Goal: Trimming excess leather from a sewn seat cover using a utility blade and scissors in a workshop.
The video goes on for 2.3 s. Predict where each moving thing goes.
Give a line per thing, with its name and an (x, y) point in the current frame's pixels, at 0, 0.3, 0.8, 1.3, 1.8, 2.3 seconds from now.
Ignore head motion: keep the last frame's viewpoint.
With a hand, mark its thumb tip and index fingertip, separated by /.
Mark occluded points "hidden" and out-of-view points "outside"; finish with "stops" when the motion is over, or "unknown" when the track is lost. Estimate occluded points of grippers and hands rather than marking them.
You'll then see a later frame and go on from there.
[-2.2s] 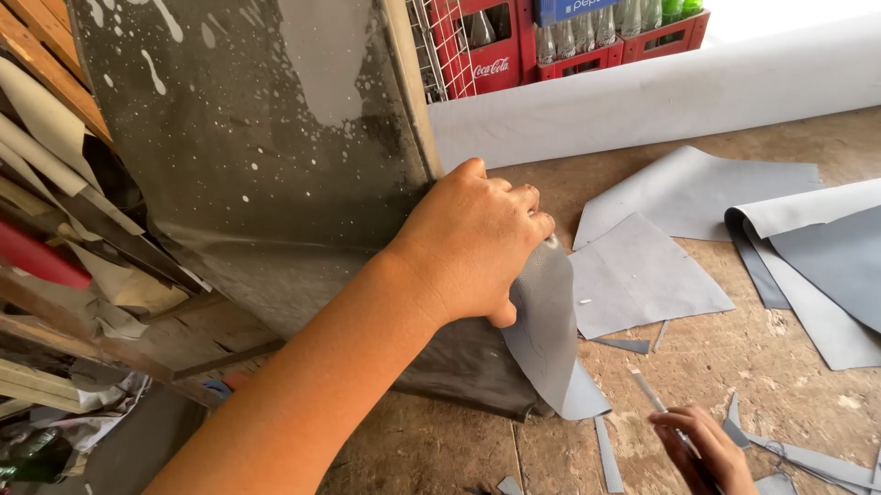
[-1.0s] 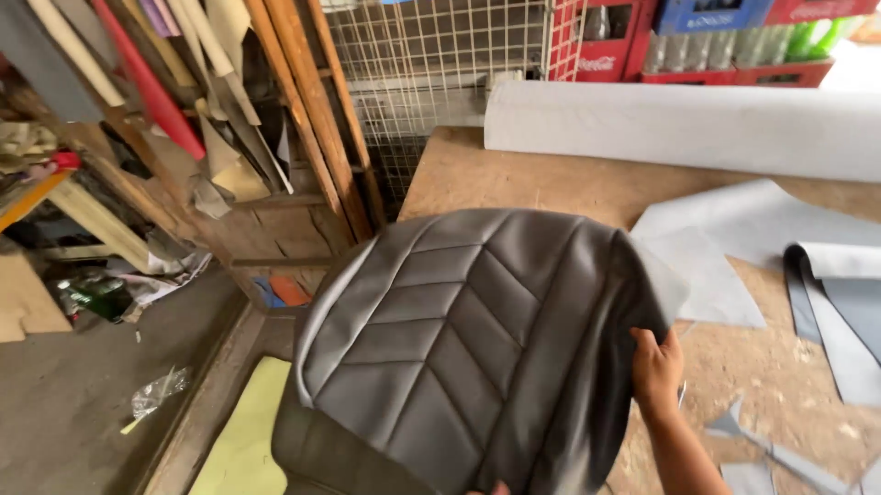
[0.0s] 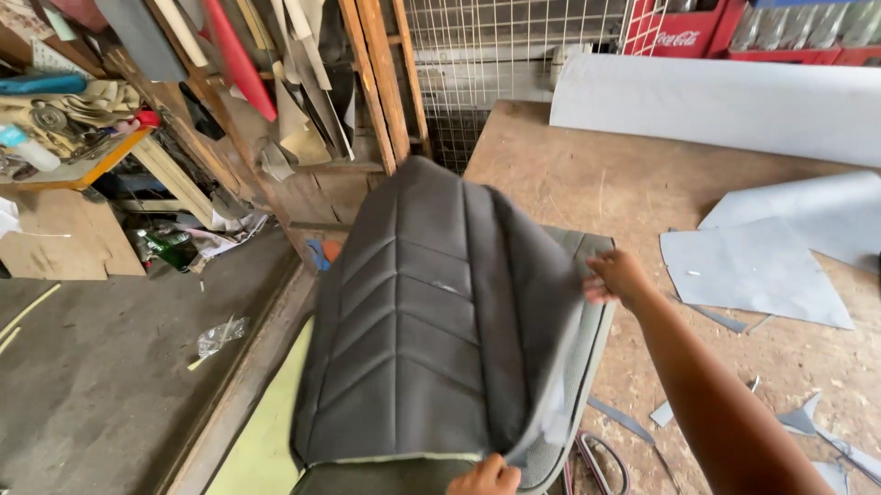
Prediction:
dark gray quilted leather seat cover: (434, 323) (438, 316) (445, 327) (454, 339) (449, 346) (450, 346)
large maroon-handled scissors: (595, 461) (595, 461) (594, 458) (585, 455) outside outside
left hand: (503, 477)/(504, 482) (501, 439)/(518, 395) (527, 405)/(527, 398) (512, 486)/(540, 445) (533, 450)/(542, 439) (527, 467)/(537, 452)
right hand: (587, 259)/(596, 254) (588, 362)/(591, 362) (585, 478)/(602, 437) (584, 481)/(586, 441) outside outside

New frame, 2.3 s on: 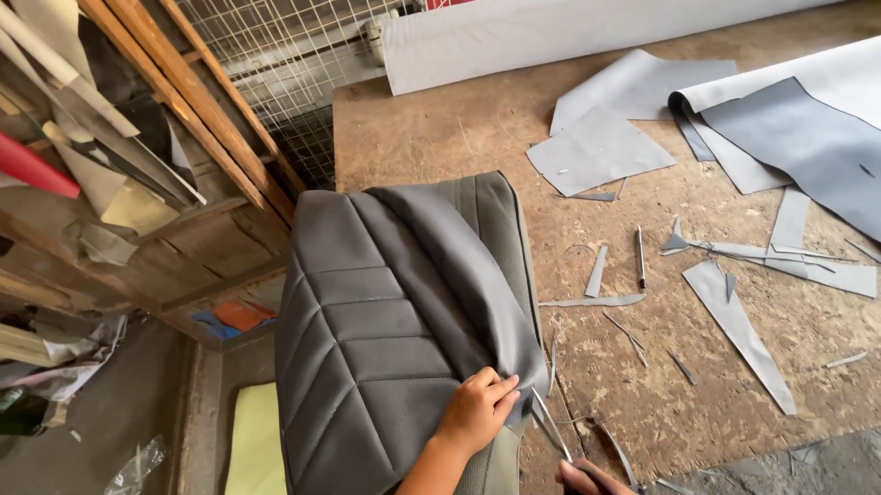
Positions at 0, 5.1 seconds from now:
dark gray quilted leather seat cover: (399, 330) (390, 358)
large maroon-handled scissors: (564, 456) (467, 234)
right hand: (562, 463)/(559, 476) (439, 212)/(460, 239)

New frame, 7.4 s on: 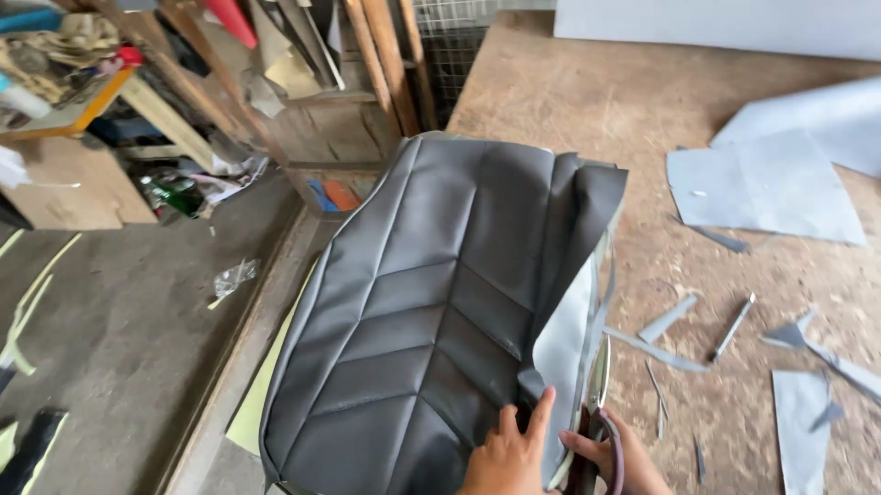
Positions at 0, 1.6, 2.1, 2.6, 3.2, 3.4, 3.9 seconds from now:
dark gray quilted leather seat cover: (440, 309) (445, 311) (432, 326) (411, 333) (396, 317) stops
large maroon-handled scissors: (600, 419) (686, 384) (565, 182) (567, 244) (711, 259) (698, 333) (687, 322)
left hand: (563, 492)/(541, 382) (458, 433)/(454, 409) unknown
right hand: (563, 431)/(573, 420) (641, 392)/(673, 374) (555, 209)/(565, 170) (569, 267)/(562, 247) (692, 266)/(688, 260) (688, 346)/(680, 343) (682, 323)/(665, 344)

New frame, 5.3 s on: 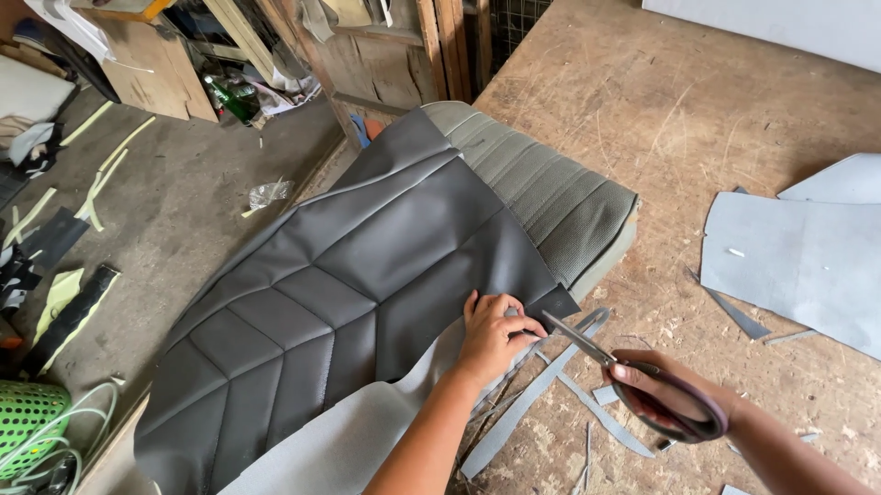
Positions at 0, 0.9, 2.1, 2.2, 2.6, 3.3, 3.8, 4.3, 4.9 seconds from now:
large maroon-handled scissors: (619, 371) (584, 340) (590, 435) (589, 432) (584, 430) (577, 331) (574, 442) (569, 466) (565, 453)
left hand: (536, 335)/(541, 333) (514, 376)/(522, 373) (519, 378)/(525, 378) (518, 378)/(524, 377) (518, 379)/(521, 377) (504, 397)/(512, 402) (504, 387)/(510, 384) stops
right hand: (612, 371)/(609, 393) (559, 350)/(569, 344) (563, 441)/(590, 462) (563, 440)/(591, 461) (562, 444)/(576, 453) (539, 344)/(556, 329) (554, 445)/(559, 449) (563, 480)/(557, 459) (540, 447)/(560, 473)

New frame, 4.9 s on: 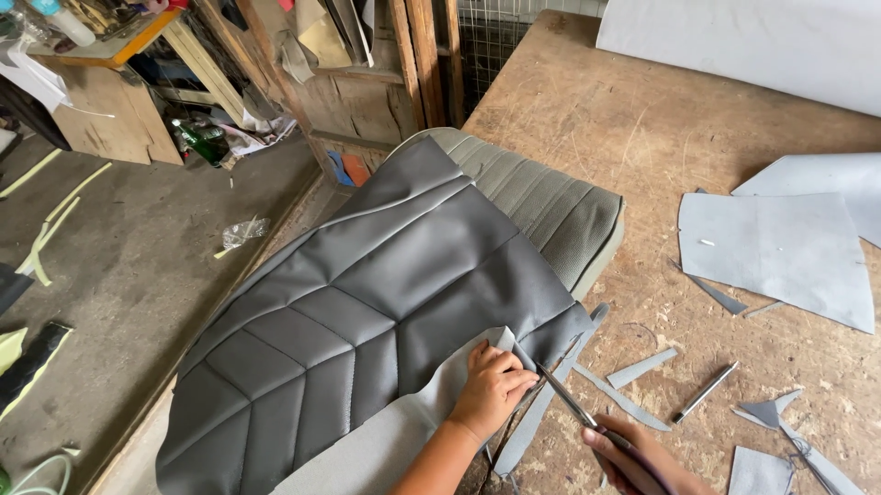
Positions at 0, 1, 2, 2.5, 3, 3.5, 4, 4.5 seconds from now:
dark gray quilted leather seat cover: (372, 323) (376, 312) (380, 308) (379, 307) (377, 311) stops
large maroon-handled scissors: (600, 432) (597, 367) (608, 407) (589, 374) (572, 318) (598, 415) (589, 425) (576, 421)
left hand: (536, 381)/(535, 381) (541, 367)/(535, 344) (532, 369)/(534, 366) (530, 365)/(532, 366) (502, 364)/(504, 367) (519, 370)/(527, 364) (522, 373)/(524, 368) (521, 377)/(523, 373)
right hand: (576, 429)/(598, 453) (581, 378)/(583, 385) (597, 411)/(607, 434) (571, 372)/(578, 392) (544, 326)/(563, 318) (595, 424)/(591, 422) (584, 436)/(578, 428) (556, 416)/(575, 445)

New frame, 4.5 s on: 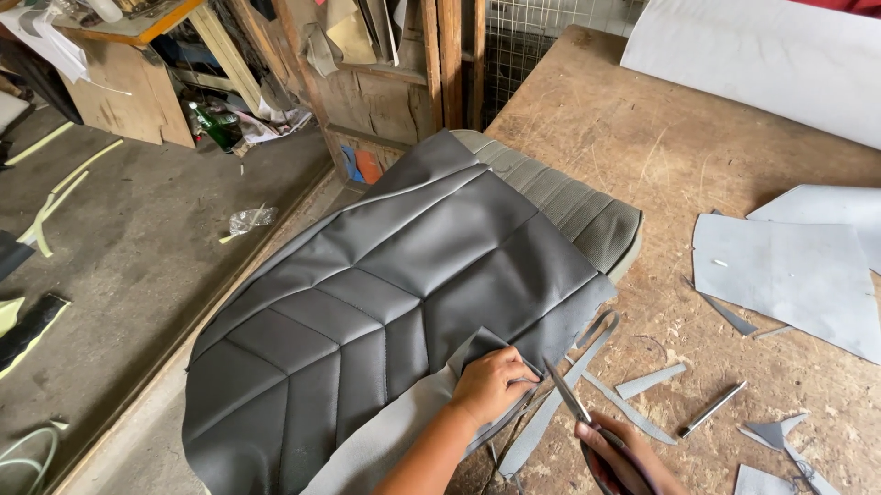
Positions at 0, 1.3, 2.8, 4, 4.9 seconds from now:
large maroon-handled scissors: (591, 429) (587, 450) (581, 445) (589, 380) (601, 414)
left hand: (534, 382)/(536, 379) (522, 405)/(529, 386) (509, 391)/(523, 387) (527, 374)/(536, 371) (522, 376)/(525, 376)
right hand: (571, 422)/(588, 454) (578, 456)/(573, 457) (576, 448)/(564, 450) (577, 389)/(578, 399) (625, 440)/(595, 416)

